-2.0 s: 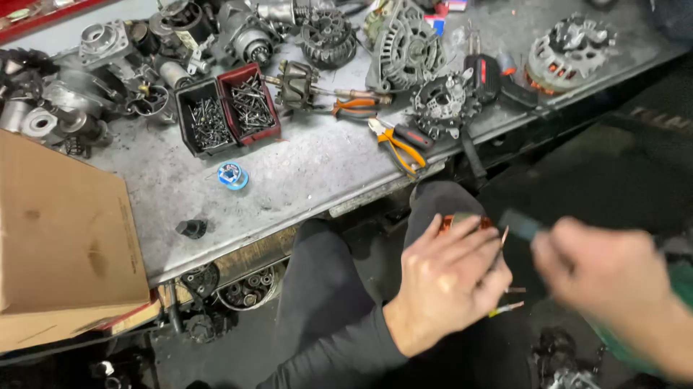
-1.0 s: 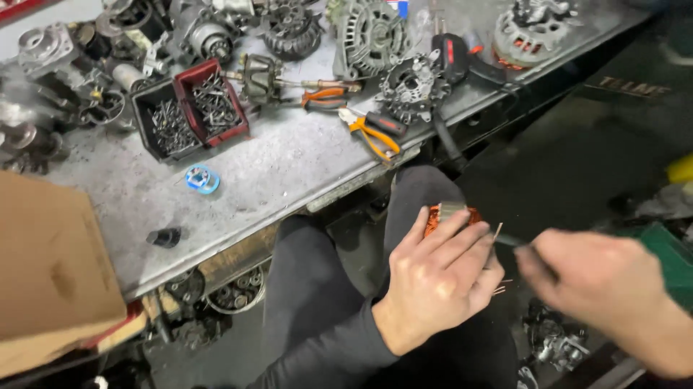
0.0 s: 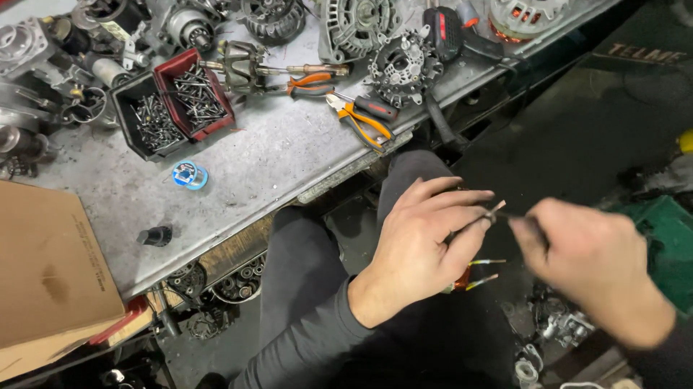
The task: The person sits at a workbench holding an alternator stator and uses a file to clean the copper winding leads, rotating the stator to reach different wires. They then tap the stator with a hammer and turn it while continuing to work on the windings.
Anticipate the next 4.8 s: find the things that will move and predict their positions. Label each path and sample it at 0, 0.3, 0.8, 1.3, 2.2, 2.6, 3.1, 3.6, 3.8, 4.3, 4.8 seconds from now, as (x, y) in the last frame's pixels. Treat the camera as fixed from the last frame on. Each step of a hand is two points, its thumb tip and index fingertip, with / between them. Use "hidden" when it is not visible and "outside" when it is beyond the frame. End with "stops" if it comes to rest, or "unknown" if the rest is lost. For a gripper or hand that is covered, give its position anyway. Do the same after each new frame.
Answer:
copper-wound alternator stator ring: (453, 249) (455, 241) (448, 239) (453, 245) (464, 240) (463, 249) (449, 234) (428, 226) (426, 225) (428, 229) (435, 236)
thin dark flat file blade: (518, 219) (526, 214) (526, 182) (526, 187) (520, 223) (574, 230) (522, 238) (552, 204) (534, 218) (534, 241) (534, 263)
left hand: (481, 228)/(486, 216) (490, 229)/(495, 215) (485, 231)/(487, 218) (492, 240)/(494, 230) (504, 242)/(506, 223) (510, 252)/(500, 238) (489, 218)/(468, 218) (492, 222)/(497, 191) (508, 238)/(505, 217) (504, 250)/(493, 245) (512, 270)/(501, 265)
right hand: (514, 221)/(545, 229) (514, 216)/(550, 226) (533, 192)/(574, 217) (530, 197)/(568, 218) (518, 229)/(550, 238) (561, 237)/(578, 255) (507, 250)/(515, 256) (542, 221)/(526, 219) (535, 231)/(530, 223) (545, 251)/(580, 275) (531, 268)/(565, 297)

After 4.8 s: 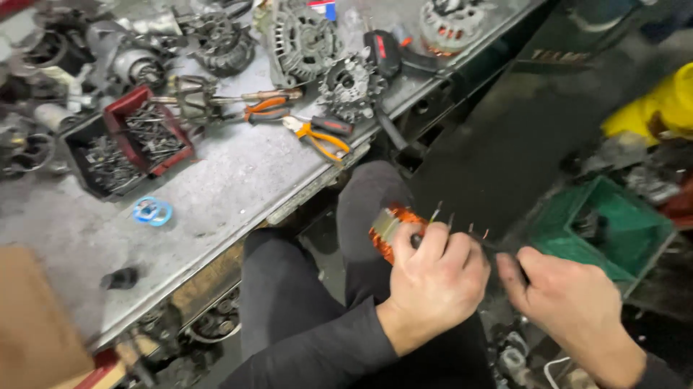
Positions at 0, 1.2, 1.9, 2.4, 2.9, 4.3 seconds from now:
copper-wound alternator stator ring: (406, 240) (421, 236) (420, 227) (417, 228) (422, 226) (407, 262)
thin dark flat file blade: (502, 251) (493, 237) (481, 246) (476, 235) (474, 230) hidden
left hand: (481, 261)/(471, 258) (474, 251)/(471, 237) (462, 247)/(460, 235) (460, 245)/(458, 233) (458, 244)/(456, 235) (380, 248)/(397, 211)
right hand: (500, 256)/(535, 278) (496, 236)/(524, 255) (477, 249)/(501, 260) (479, 236)/(503, 248) (477, 233)/(501, 246) (415, 317)/(453, 263)

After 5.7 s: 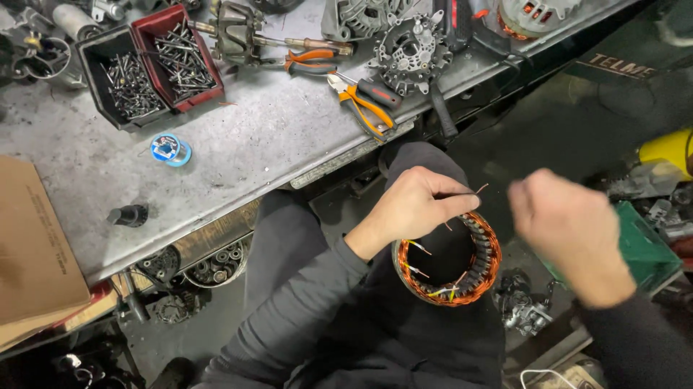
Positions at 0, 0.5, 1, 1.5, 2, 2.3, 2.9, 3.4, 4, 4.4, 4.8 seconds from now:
copper-wound alternator stator ring: (447, 257) (443, 259) (448, 279) (446, 283) (478, 314) (484, 327) (482, 337) (484, 337) (453, 296) (442, 290) (441, 294)
thin dark flat file blade: hidden (488, 167) (497, 175) (492, 192) (506, 241) (507, 276) (539, 261) (532, 269) (522, 227) (502, 230) (476, 231)
left hand: (473, 205)/(472, 199) (463, 207)/(470, 202) (463, 226)/(469, 222) (462, 230)/(466, 224) (487, 265)/(486, 260) (507, 289)/(503, 276) (514, 302)/(510, 283) (520, 309)/(513, 287) (465, 243)/(465, 233) (446, 235)/(454, 210) (444, 238)/(450, 232)
right hand: (513, 185)/(535, 198) (496, 176)/(539, 195) (507, 184)/(547, 203) (496, 200)/(532, 217) (505, 250)/(546, 267) (505, 278)/(539, 286) (539, 264)/(585, 295) (532, 273)/(573, 294) (528, 236)/(556, 254) (507, 247)/(506, 223) (475, 233)/(488, 229)

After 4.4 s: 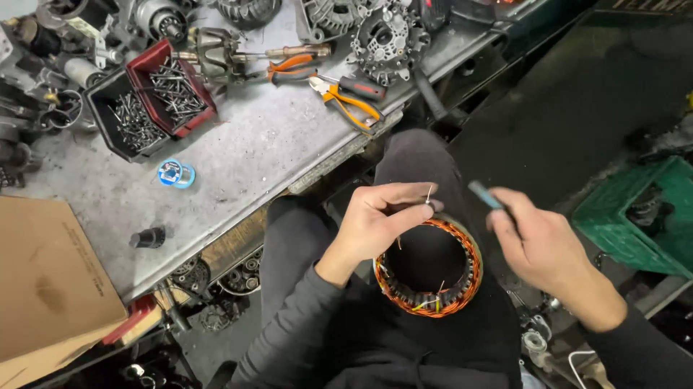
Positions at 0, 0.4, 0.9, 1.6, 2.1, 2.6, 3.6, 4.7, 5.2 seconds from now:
copper-wound alternator stator ring: (428, 265) (429, 269) (430, 273) stops
thin dark flat file blade: (489, 200) (460, 203) (457, 218) (467, 194) (474, 177) (478, 194) (458, 211) (461, 184) (500, 226)
left hand: (426, 211)/(433, 186) (426, 214)/(434, 208) (432, 219)/(439, 215) (438, 219)/(444, 212) (437, 220)/(442, 212) (443, 223)/(445, 214) (441, 220)/(441, 212) (437, 221)/(438, 214) (430, 220)/(437, 207)
right hand: (495, 215)/(493, 192) (460, 205)/(472, 200) (451, 218)/(485, 215) (471, 194)/(512, 200) (480, 183)/(520, 192) (478, 201)/(519, 211) (464, 218)/(503, 229) (470, 190)/(507, 203) (498, 243)/(503, 232)

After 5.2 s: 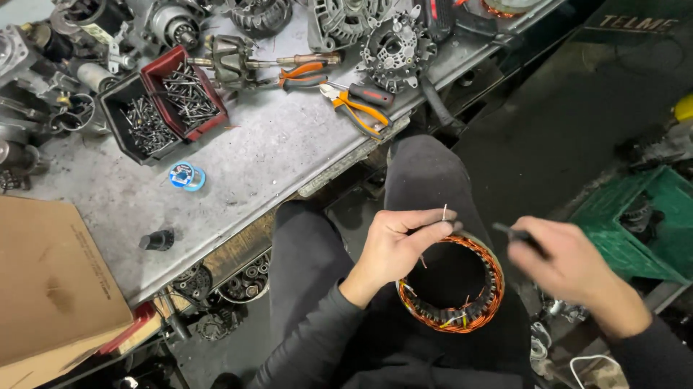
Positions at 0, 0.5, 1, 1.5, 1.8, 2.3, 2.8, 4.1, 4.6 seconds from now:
copper-wound alternator stator ring: (450, 281) (441, 283) (420, 368) (414, 358) (407, 357) (389, 388) outside (395, 378) (389, 383)
thin dark flat file blade: (513, 233) (512, 260) (511, 290) (439, 267) (422, 282) (421, 288) (424, 295) (440, 284) (429, 293)
left hand: (445, 227)/(452, 214) (423, 204)/(432, 208) (447, 330)/(455, 332) (408, 279)/(420, 283) (402, 284)/(415, 292) (394, 329)/(407, 334) (407, 331)/(415, 338) (415, 321)/(425, 320) (408, 326)/(416, 323)
right hand: (512, 250)/(516, 239) (459, 351)/(492, 258) (526, 287)/(514, 270) (458, 282)/(448, 259) (429, 291)/(445, 285) (422, 296)/(465, 304) (423, 303)/(470, 305) (450, 277)/(492, 284) (438, 297)/(477, 294)

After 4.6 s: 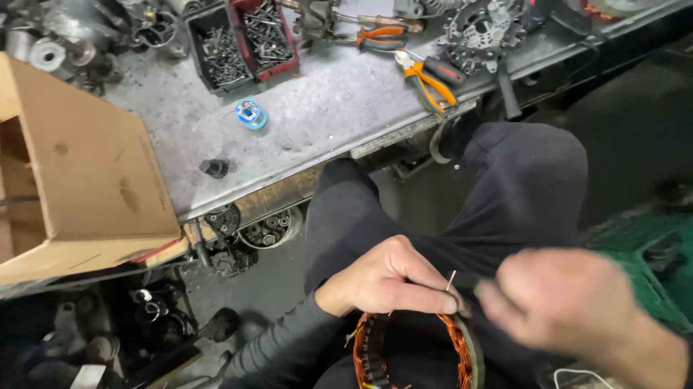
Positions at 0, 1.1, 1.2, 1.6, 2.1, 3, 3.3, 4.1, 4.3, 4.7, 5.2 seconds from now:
copper-wound alternator stator ring: (418, 354) (426, 363) (426, 360) (422, 360) (422, 359) (430, 381) (424, 386) (404, 384) (402, 380) (401, 373) (388, 372)
thin dark flat file blade: (472, 281) (487, 263) (491, 306) (486, 277) (477, 300) (486, 297) (489, 326) (479, 273) (468, 295) (491, 261) (481, 282)
left hand: (449, 306)/(455, 305) (459, 340)/(469, 349) (459, 329)/(465, 338) (452, 329)/(461, 337) (452, 320)/(458, 328) (469, 344)/(476, 349) (467, 352)/(478, 349) (447, 339)/(452, 334) (446, 324)/(442, 325) (434, 321)/(441, 320) (423, 326)/(446, 318)
right hand: (480, 286)/(526, 293) (496, 266)/(527, 270) (488, 310)/(515, 299) (496, 284)/(535, 286) (484, 304)/(525, 303) (498, 305)/(540, 310) (497, 319)/(536, 321) (486, 284)/(533, 297) (477, 301)/(525, 309) (497, 273)/(537, 285) (495, 299)/(479, 268)

